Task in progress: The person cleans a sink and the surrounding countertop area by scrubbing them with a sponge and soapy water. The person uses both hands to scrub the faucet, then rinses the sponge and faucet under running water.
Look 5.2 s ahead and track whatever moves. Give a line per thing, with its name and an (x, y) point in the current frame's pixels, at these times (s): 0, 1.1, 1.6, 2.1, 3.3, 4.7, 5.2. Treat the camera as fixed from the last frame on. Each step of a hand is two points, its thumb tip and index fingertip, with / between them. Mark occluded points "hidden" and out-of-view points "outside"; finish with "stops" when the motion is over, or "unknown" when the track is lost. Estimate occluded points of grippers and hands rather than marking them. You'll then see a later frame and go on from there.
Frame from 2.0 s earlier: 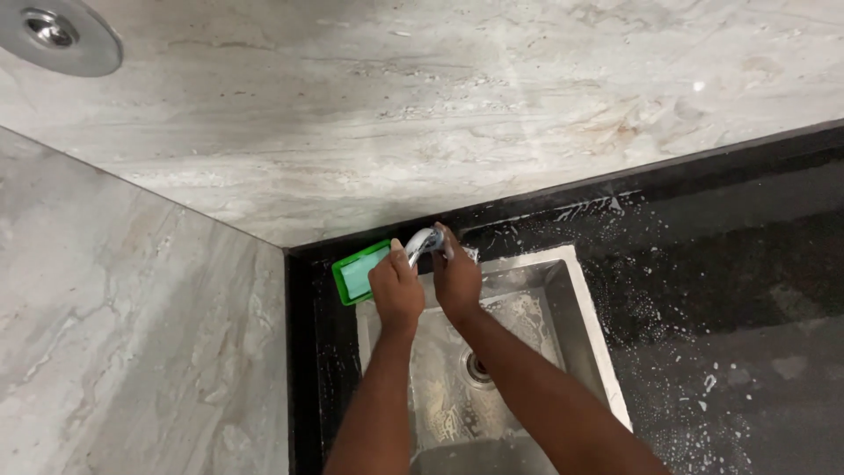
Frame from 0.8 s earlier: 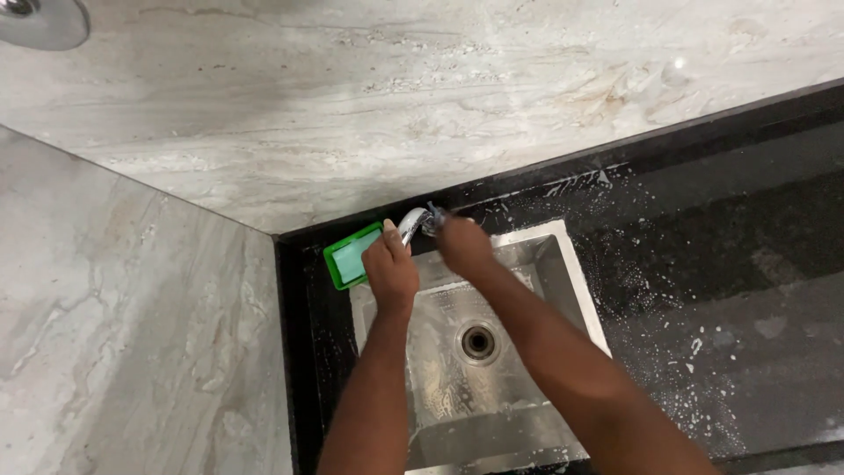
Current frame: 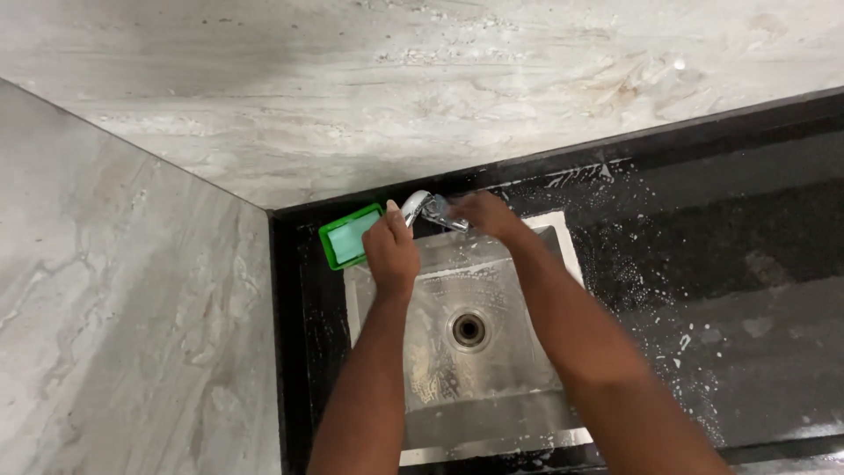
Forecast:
blue scrub sponge: (448, 210) (468, 250) (441, 202) (456, 182) (463, 195) (466, 224) (465, 264)
chrome swivel faucet: (415, 205) (458, 207) (501, 206) (515, 196) (516, 198) (515, 199) (502, 182)
left hand: (394, 203)/(409, 231) (442, 241)/(459, 250) (440, 203)/(434, 208) (467, 204)/(452, 178) (487, 236)/(467, 202) (466, 223)/(449, 213) (463, 251)/(460, 255)
right hand: (459, 227)/(452, 214) (472, 254)/(464, 241) (507, 205)/(505, 189) (494, 195)/(503, 170) (497, 196)/(514, 173) (494, 201)/(510, 176) (495, 187)/(502, 169)

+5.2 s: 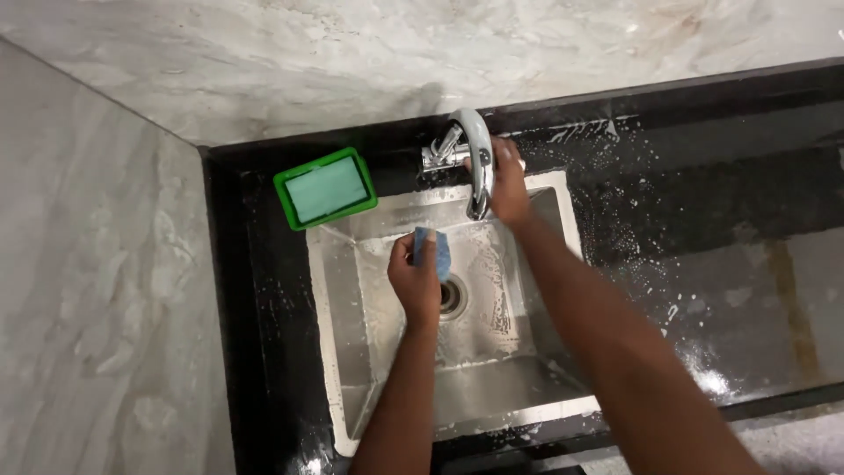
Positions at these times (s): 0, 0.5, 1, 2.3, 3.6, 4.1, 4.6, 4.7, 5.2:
blue scrub sponge: (433, 251) (440, 258) (451, 246) (409, 274) (419, 268) (413, 288) (453, 281) (458, 277) (459, 269)
chrome swivel faucet: (480, 154) (464, 147) (475, 159) (473, 168) stops
left hand: (432, 236)/(426, 239) (425, 243)/(419, 237) (439, 238)/(433, 223) (387, 265)/(392, 257) (403, 258)/(402, 249) (381, 276)/(395, 273) (438, 246)/(441, 240) (442, 239)/(452, 229) (437, 223)/(453, 218)
right hand: (470, 159)/(479, 137) (469, 142)/(458, 127) (482, 155)/(472, 142) (406, 198)/(427, 216) (452, 211)/(445, 214) (448, 203)/(445, 205) (504, 237)/(515, 253) (517, 216)/(529, 239) (507, 138)/(493, 147)

